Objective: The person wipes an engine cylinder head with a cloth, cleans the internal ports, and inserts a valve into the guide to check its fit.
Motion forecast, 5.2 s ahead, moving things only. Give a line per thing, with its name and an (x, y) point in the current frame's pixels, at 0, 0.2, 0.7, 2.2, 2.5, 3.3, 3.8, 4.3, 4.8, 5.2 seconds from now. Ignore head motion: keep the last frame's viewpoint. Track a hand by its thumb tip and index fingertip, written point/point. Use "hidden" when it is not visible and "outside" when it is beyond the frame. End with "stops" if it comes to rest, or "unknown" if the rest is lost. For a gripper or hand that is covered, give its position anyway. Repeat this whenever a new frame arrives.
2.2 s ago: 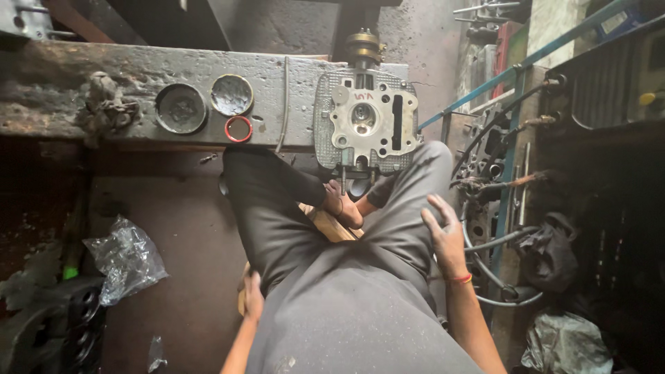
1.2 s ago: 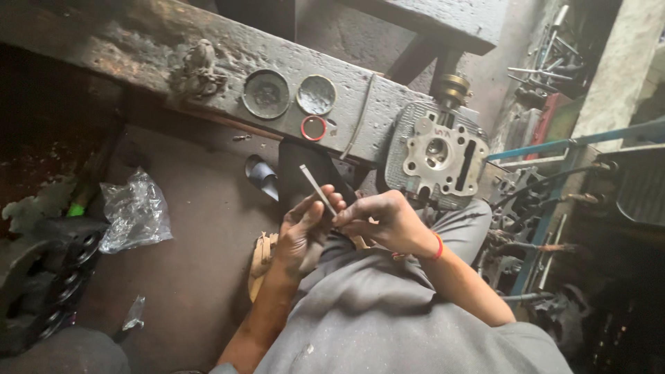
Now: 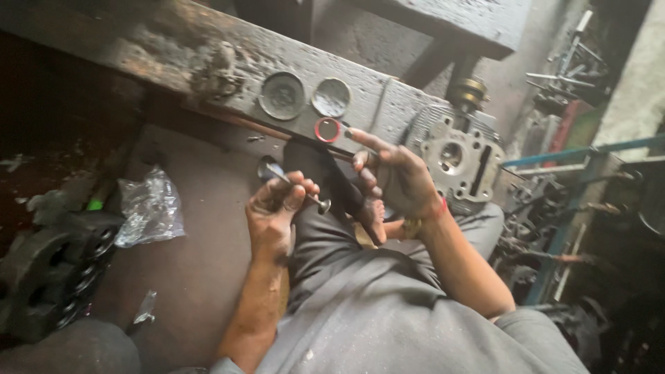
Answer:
steel engine valve: (302, 190) (342, 184) (410, 201) (405, 179) (408, 169) (404, 171) (398, 165) (418, 163) (425, 166) (428, 171)
left hand: (302, 191)/(298, 177) (358, 188)/(351, 175) (467, 223)/(465, 204) (472, 205)/(461, 191) (478, 199)/(463, 185) (466, 195)/(452, 184) (464, 187)/(450, 177) (488, 191)/(472, 178) (509, 201)/(490, 184) (507, 208)/(491, 194)
right hand: (384, 155)/(349, 136) (414, 258)/(415, 187) (478, 307)/(506, 239) (443, 301)/(511, 233) (432, 292)/(525, 250) (413, 278)/(501, 241) (419, 280)/(494, 245) (428, 287)/(488, 229) (423, 276)/(508, 241) (457, 314)/(516, 251)

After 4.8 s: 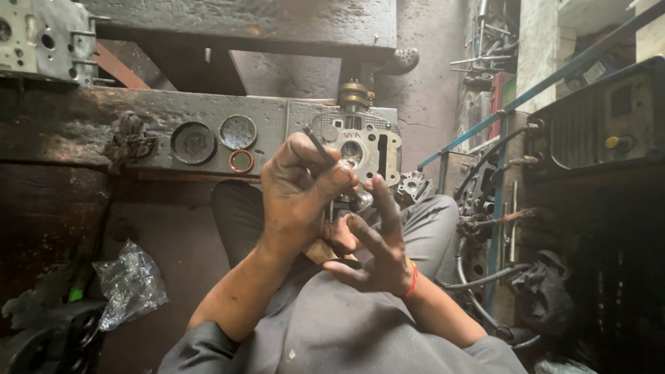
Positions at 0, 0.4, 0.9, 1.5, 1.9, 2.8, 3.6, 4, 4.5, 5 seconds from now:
steel engine valve: (337, 167) (340, 174) (343, 179) (336, 177) (334, 177) (338, 177) (327, 177) (314, 177) (291, 196) (282, 203)
left hand: (348, 173)/(332, 164) (350, 179)/(336, 171) (356, 184)/(336, 177) (349, 185)/(330, 175) (351, 185)/(327, 178) (354, 183)/(327, 178) (349, 185)/(317, 181) (333, 177)/(302, 184) (306, 198)/(285, 184) (296, 204)/(277, 196)
right hand: (325, 267)/(363, 209) (348, 293)/(369, 216) (352, 285)/(397, 224) (337, 282)/(375, 223) (336, 268)/(389, 202) (331, 272)/(365, 211) (325, 272)/(351, 221) (326, 274)/(352, 221) (396, 213)/(414, 169) (388, 210)/(393, 175)

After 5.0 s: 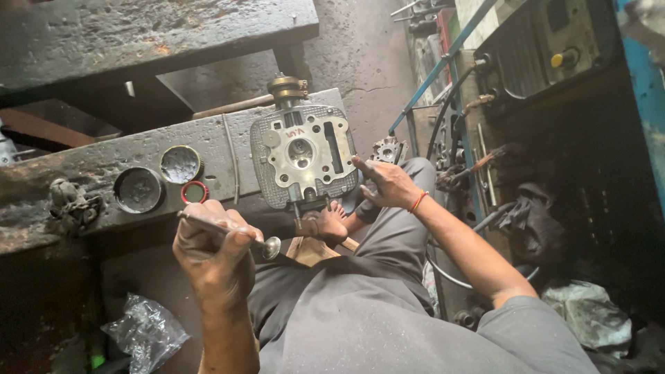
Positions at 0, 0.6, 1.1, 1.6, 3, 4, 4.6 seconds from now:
steel engine valve: (232, 234) (238, 231) (232, 240) (239, 230) (259, 203) (213, 234) (158, 284)
left hand: (247, 231)/(224, 228) (248, 230)/(229, 224) (244, 238)/(228, 234) (249, 226)/(229, 220) (265, 199)/(248, 204) (219, 230)/(204, 236) (160, 276)/(147, 283)
right hand: (364, 188)/(355, 155) (370, 194)/(358, 152) (367, 184)/(350, 155) (375, 176)/(365, 146) (352, 208)/(372, 171) (368, 126)/(353, 125) (299, 154)/(295, 115)

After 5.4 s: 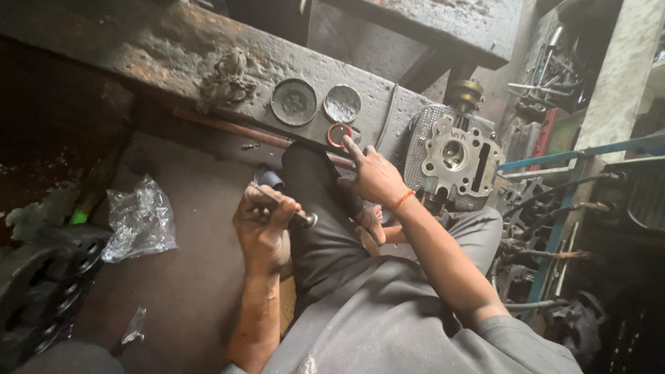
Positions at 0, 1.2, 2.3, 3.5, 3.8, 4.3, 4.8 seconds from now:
steel engine valve: (285, 205) (384, 189) (424, 182) (318, 180) (290, 188) (322, 166) (420, 182)
left hand: (291, 202)/(278, 201) (393, 186)/(374, 182) (435, 181)/(419, 172) (324, 176)/(308, 169) (294, 184)/(281, 180) (324, 166)/(315, 160) (423, 179)/(414, 171)
right hand: (339, 182)/(345, 135) (409, 266)/(416, 213) (462, 273)/(448, 208) (362, 191)/(373, 146) (339, 174)/(345, 134) (377, 208)/(398, 141) (428, 278)/(470, 201)

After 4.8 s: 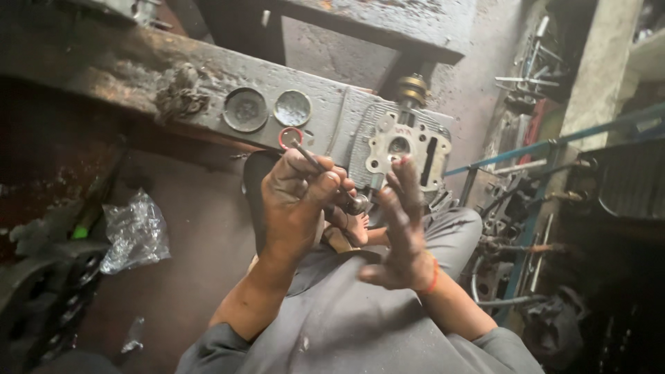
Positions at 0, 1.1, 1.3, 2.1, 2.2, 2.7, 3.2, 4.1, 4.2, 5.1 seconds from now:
steel engine valve: (330, 177) (399, 188) (406, 189) (444, 196) (451, 185) (419, 161) (400, 138) (397, 145) stops
dirty crumpled rag: (181, 93) (181, 93) (181, 93) (181, 93) (181, 93) (181, 93) (181, 93) (181, 93) (182, 81) (224, 189)
left hand: (332, 174)/(326, 167) (384, 175)/(379, 152) (335, 91)/(346, 64) unknown
right hand: (349, 272)/(377, 192) (416, 215)/(442, 206) (433, 213)/(459, 206) (453, 215)/(474, 202) (460, 202)/(480, 188) (422, 170)/(425, 152) (406, 144)/(404, 135) (405, 205)/(427, 177) (405, 207)/(425, 180) (314, 229)/(322, 233)

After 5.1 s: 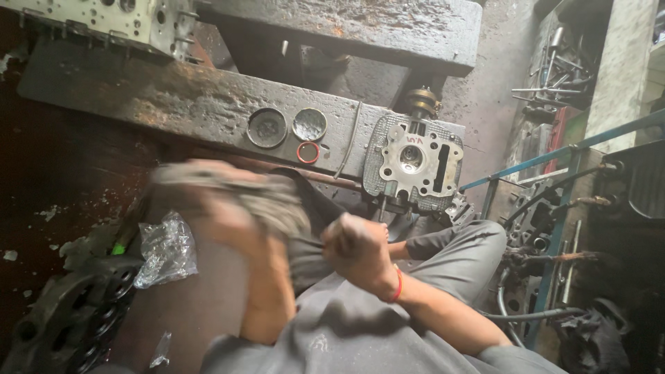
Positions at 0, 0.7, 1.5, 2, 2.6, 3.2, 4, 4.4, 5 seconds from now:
dirty crumpled rag: (249, 197) (198, 103) (198, 113) stops
left hand: (200, 180)/(198, 165) (204, 95)/(178, 87) (272, 209)/(288, 212) (266, 213)/(278, 215) (294, 214)/(266, 204) (294, 213)/(266, 203) (289, 200)/(268, 196) (287, 245)/(275, 234) (299, 282)/(278, 276)
right hand: (333, 237)/(341, 240) (433, 170)/(465, 136) (426, 178)/(459, 142) (423, 183)/(463, 149) (420, 188)/(458, 151) (476, 188)/(503, 168) (456, 266)/(445, 267) (436, 289)/(426, 287) (445, 276)/(442, 276)

